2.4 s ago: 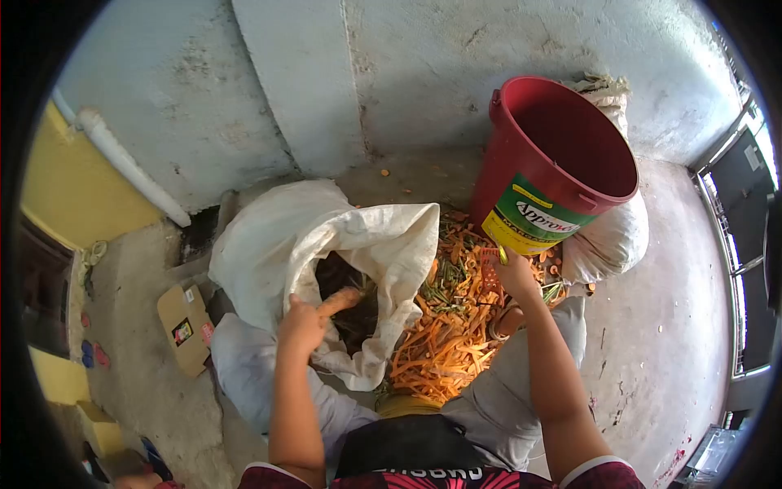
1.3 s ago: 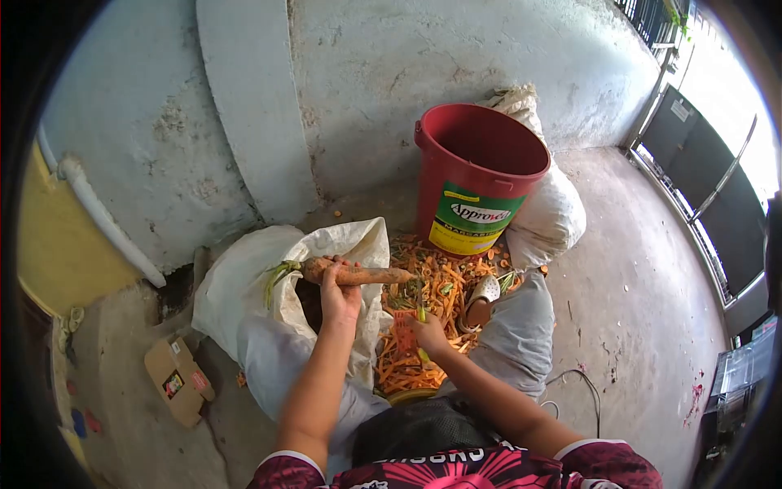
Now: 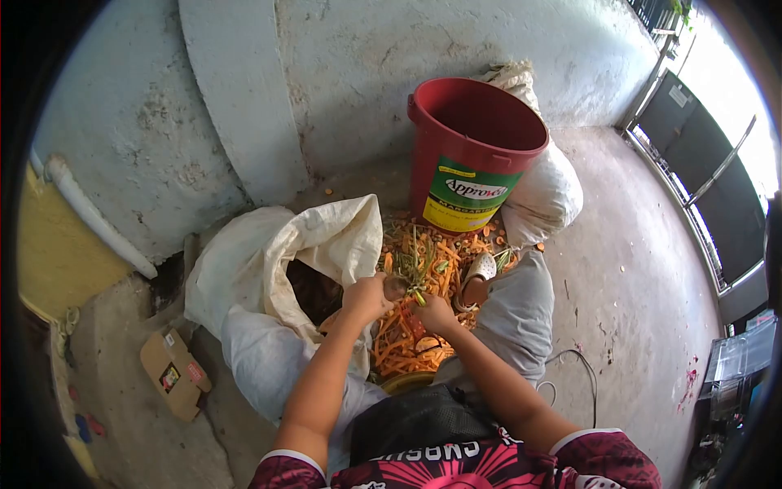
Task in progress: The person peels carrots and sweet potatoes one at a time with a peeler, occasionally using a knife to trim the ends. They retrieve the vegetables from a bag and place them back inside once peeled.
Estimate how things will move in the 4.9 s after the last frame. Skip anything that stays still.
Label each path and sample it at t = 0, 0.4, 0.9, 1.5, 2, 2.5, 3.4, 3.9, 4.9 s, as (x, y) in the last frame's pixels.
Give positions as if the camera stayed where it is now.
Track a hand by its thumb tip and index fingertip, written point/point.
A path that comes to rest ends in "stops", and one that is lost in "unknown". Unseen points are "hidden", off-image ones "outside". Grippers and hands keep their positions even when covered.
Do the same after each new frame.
long carrot: (381, 293) (388, 280) (369, 275) (355, 265) (382, 282) (392, 289) (378, 288) (385, 289) (382, 282)
orange plastic peeler: (414, 324) (415, 325) (411, 325) (426, 285) (391, 257) (409, 239) (386, 249) (402, 231) (381, 264)
yellow-handled knife: (417, 296) (419, 301) (419, 300) (454, 267) (423, 236) (430, 222) (412, 232) (423, 217) (404, 249)
left hand: (390, 303)/(379, 285) (397, 291)/(391, 271) (328, 248)/(355, 249) (349, 252)/(361, 245) (373, 263)/(389, 262) (384, 269)/(402, 279) (374, 261)/(390, 264) (381, 266)/(397, 274) (375, 257)/(391, 257)
right hand: (413, 306)/(415, 306) (414, 312)/(417, 315) (411, 308)/(415, 317) (435, 265)/(430, 274) (405, 233)/(400, 242) (424, 220)/(428, 229) (394, 230)/(395, 238) (415, 221)/(422, 219) (391, 242)/(393, 243)

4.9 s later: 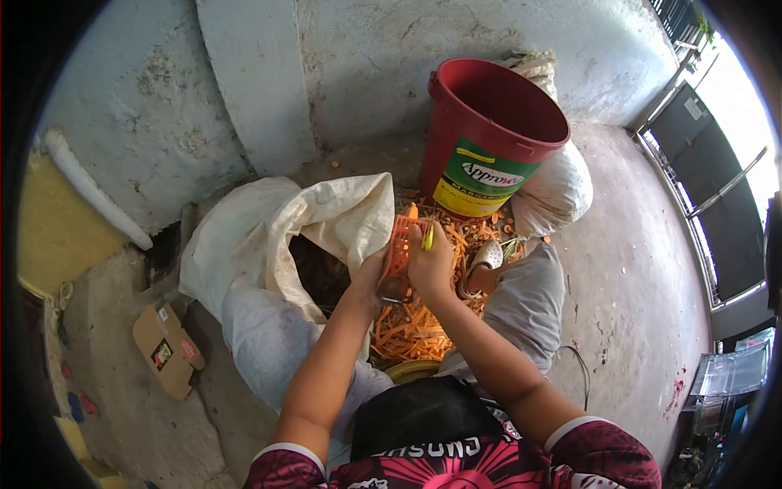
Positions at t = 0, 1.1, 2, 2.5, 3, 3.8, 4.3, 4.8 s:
long carrot: (398, 267) (400, 267) (411, 276) (409, 275) (399, 277) (401, 280) (415, 265) (397, 279)
orange plastic peeler: (402, 248) (470, 190) (487, 181) (500, 185) (414, 237) (415, 235) (492, 188) (410, 237)
yellow-handled knife: (429, 233) (495, 183) (514, 178) (524, 178) (446, 222) (440, 220) (515, 176) (440, 223)
left hand: (393, 240)/(410, 240) (397, 243)/(412, 257) (408, 253)/(424, 273) (404, 257)/(417, 273) (393, 247)/(412, 252) (401, 243)/(419, 254) (404, 250)/(418, 262) (395, 244)/(414, 250)
right hand: (415, 225)/(416, 226) (484, 176)/(478, 178) (498, 168)/(496, 172) (513, 176)/(510, 180) (428, 215)/(426, 217) (435, 214)/(438, 213) (505, 177)/(506, 178) (424, 217)/(423, 216)

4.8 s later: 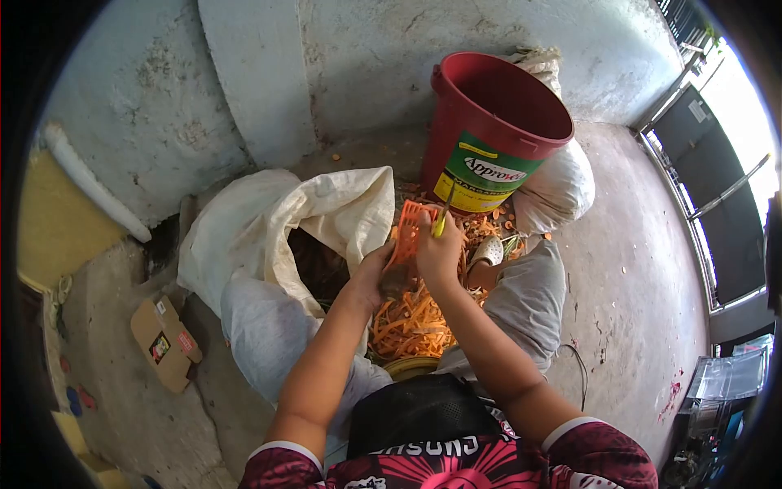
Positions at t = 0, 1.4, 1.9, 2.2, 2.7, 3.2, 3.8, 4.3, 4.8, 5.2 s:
long carrot: (396, 275) (406, 275) (430, 272) (404, 251) (401, 275) (424, 265) (407, 267) (439, 270) (412, 255) (420, 275)
orange plastic peeler: (411, 232) (413, 244) (498, 170) (435, 207) (413, 235) (479, 167) (414, 242) (490, 156) (417, 240) (445, 218)
yellow-handled knife: (441, 219) (441, 232) (522, 160) (466, 196) (440, 227) (504, 153) (443, 232) (511, 148) (444, 230) (474, 214)
left hand: (395, 240)/(414, 246) (409, 248)/(423, 257) (420, 257)/(434, 273) (399, 235)/(417, 247) (403, 243)/(417, 247) (416, 255)/(432, 267) (407, 245)/(422, 250) (425, 258)/(442, 271) (405, 250)/(422, 256) (417, 257)/(434, 273)
right hand: (425, 212)/(424, 211) (428, 227)/(436, 216) (514, 158)/(516, 163) (445, 188)/(439, 192) (427, 218)/(433, 213) (495, 153)/(497, 156) (428, 223)/(429, 220) (508, 147)/(513, 146) (429, 219)/(434, 213) (461, 203)/(464, 202)

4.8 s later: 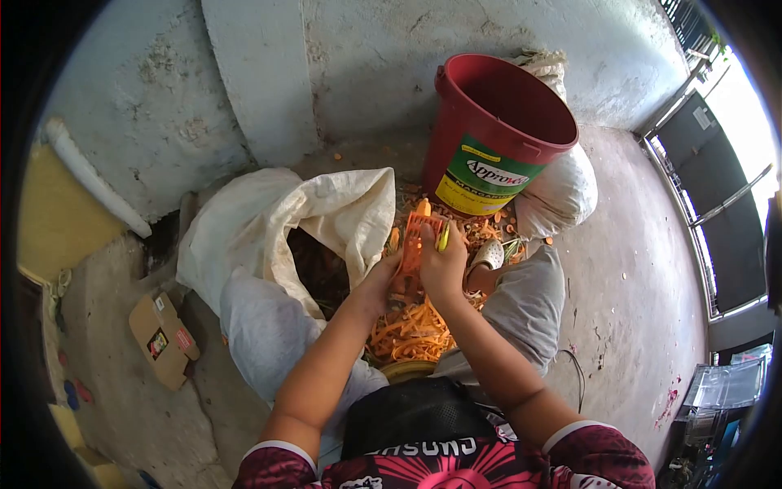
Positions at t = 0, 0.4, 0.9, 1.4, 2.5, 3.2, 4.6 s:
long carrot: (411, 259) (418, 280) (410, 273) (418, 275) (409, 303) (404, 301) (412, 303)
orange plastic peeler: (415, 246) (444, 224) (465, 247) (453, 298) (497, 252) (449, 270) (476, 252)
yellow-handled knife: (444, 236) (474, 220) (484, 236) (455, 267) (523, 255) (475, 255) (507, 253)
left hand: (404, 254)/(420, 261) (415, 263)/(433, 278) (415, 275)/(414, 276) (417, 288)/(403, 281) (427, 307)/(412, 294) (395, 268)/(410, 298) (429, 300)/(426, 301)
right hand: (428, 224)/(434, 219) (462, 209)/(465, 207) (469, 229)/(466, 227) (445, 270)/(445, 266) (516, 241)/(506, 240) (457, 256)/(449, 261) (499, 241)/(488, 238)

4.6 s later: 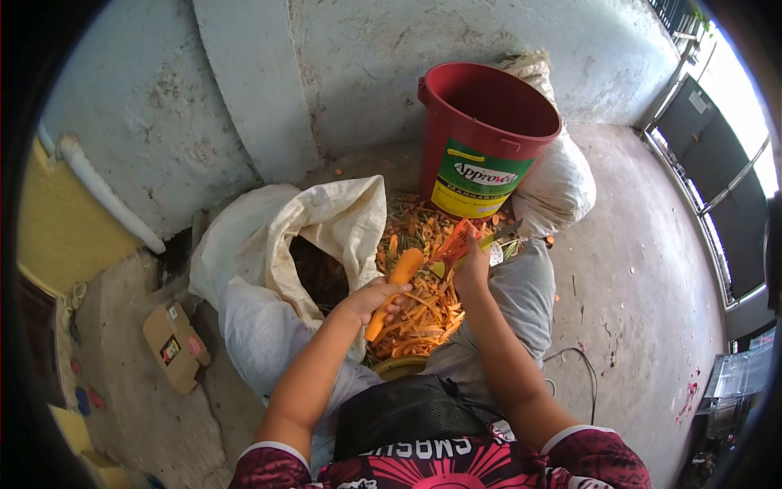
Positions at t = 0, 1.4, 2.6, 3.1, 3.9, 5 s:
long carrot: (393, 291) (376, 261) (389, 267) (421, 293) (450, 180) hidden
orange plastic peeler: (455, 242) (420, 294) (413, 299) (436, 267) (482, 202) (421, 216)
yellow-handled knife: (485, 241) (421, 268) (414, 272) (434, 236) (472, 163) (418, 204)
left hand: (409, 286)/(407, 289) (385, 272)/(377, 259) (388, 282)/(383, 265) (416, 304)/(417, 283) (380, 301)/(376, 285) (324, 255)/(320, 252)
right hand: (475, 229)/(466, 228) (413, 273)/(414, 275) (407, 279)/(410, 282) (405, 304)/(405, 295) (471, 174)/(465, 185) (410, 208)/(416, 209)

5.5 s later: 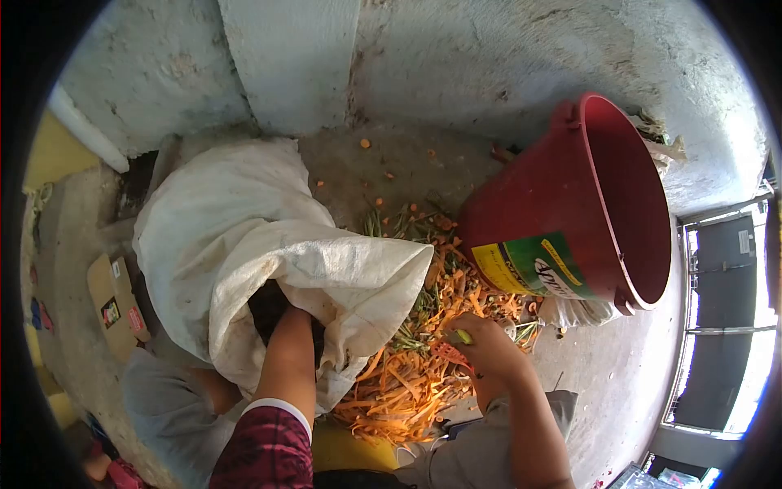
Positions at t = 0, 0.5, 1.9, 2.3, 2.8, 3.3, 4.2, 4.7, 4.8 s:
short thick carrot: hidden (304, 348) outside outside (378, 479) outside outside outside outside
orange plastic peeler: (451, 356) (463, 356) outside (517, 448) outside (538, 418) (525, 455) (474, 464) (525, 428)
yellow-handled knife: (462, 335) (473, 333) outside (572, 447) outside (581, 417) (566, 460) (518, 467) (570, 428)
left hand: (312, 270)/(306, 261) (300, 333)/(302, 336) (390, 480)/outside outside (382, 459)/(407, 469) outside (387, 482)/(407, 486) (389, 481)/(403, 487) outside
right hand: (450, 340)/(450, 327) (462, 340)/(465, 331) outside (554, 449)/(552, 442) outside (569, 415)/(560, 409) (556, 456)/(543, 450) (509, 468)/(507, 456) (556, 429)/(551, 423)

